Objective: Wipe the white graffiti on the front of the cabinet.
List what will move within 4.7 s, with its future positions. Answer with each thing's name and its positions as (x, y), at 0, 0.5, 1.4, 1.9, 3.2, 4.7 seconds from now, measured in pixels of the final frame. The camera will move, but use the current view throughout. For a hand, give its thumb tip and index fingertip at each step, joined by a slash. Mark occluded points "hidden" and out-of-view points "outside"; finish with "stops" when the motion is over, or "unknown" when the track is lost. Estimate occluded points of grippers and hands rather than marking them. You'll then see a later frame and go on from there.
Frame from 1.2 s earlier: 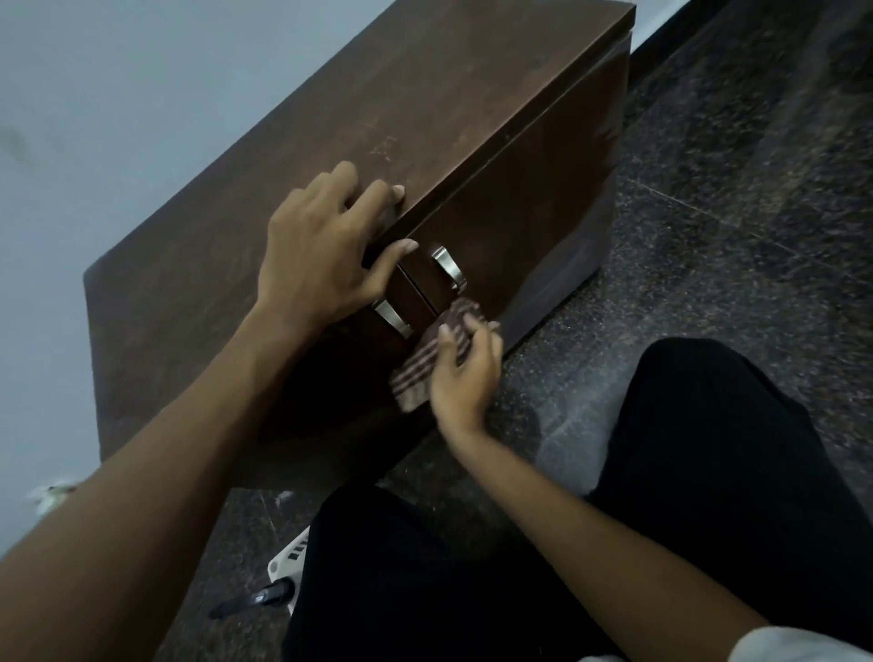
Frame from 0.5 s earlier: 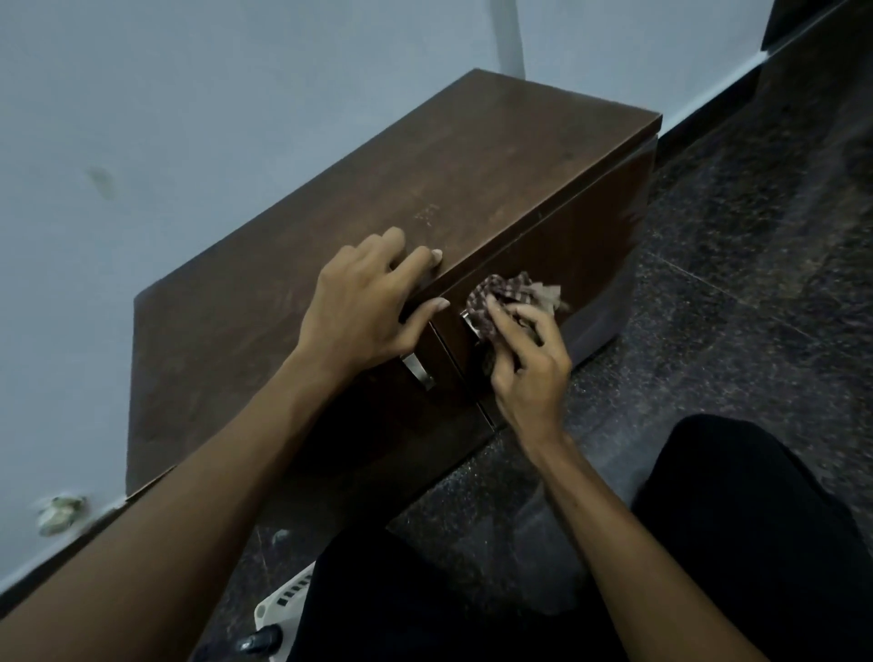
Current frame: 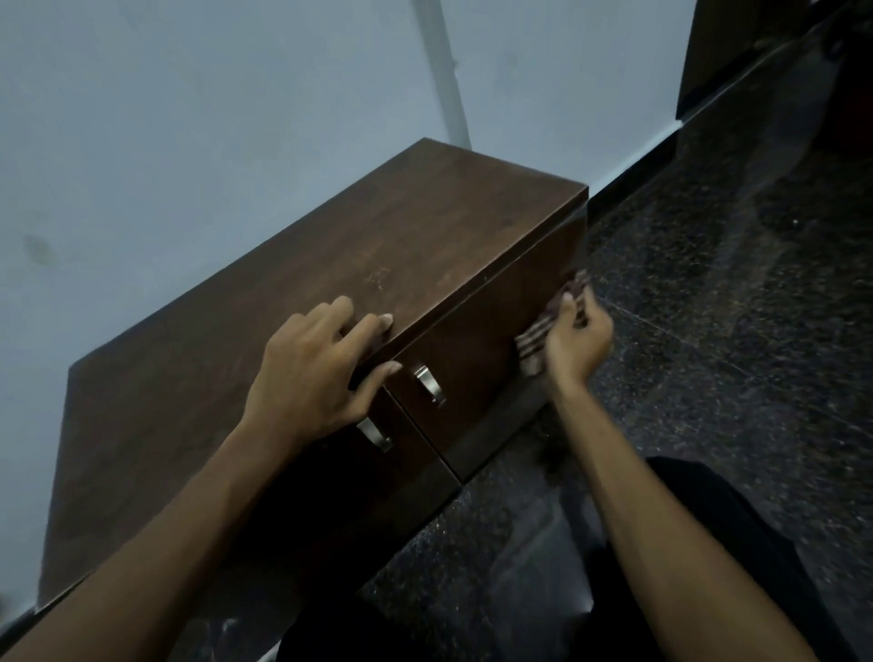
maroon checkered rag: (548, 325) (560, 342) (460, 357) (466, 385) (456, 394) (412, 467)
right hand: (567, 296)/(585, 287) (571, 318)/(586, 309) (472, 395)/(434, 364) (484, 433)/(451, 386) (459, 412)/(450, 374) (412, 473)/(409, 439)

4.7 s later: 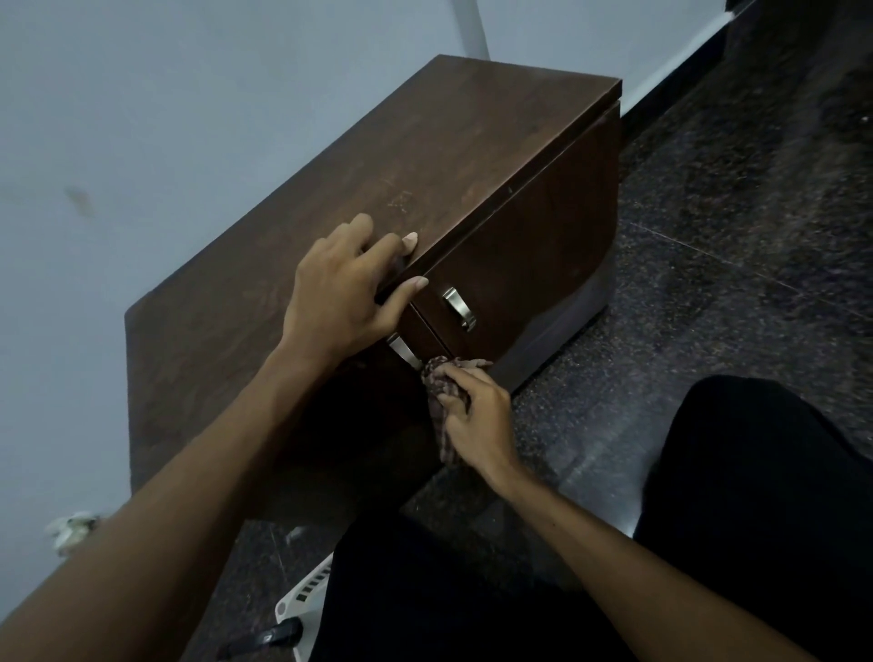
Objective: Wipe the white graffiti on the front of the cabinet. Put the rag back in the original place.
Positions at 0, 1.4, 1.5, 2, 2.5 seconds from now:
maroon checkered rag: (445, 389) outside outside outside outside
left hand: (421, 272)/(387, 255) (262, 635)/(263, 597) outside/(233, 646) outside outside
right hand: (445, 394)/(441, 364) (250, 655)/(239, 563) outside/(221, 564) outside/(284, 652) outside

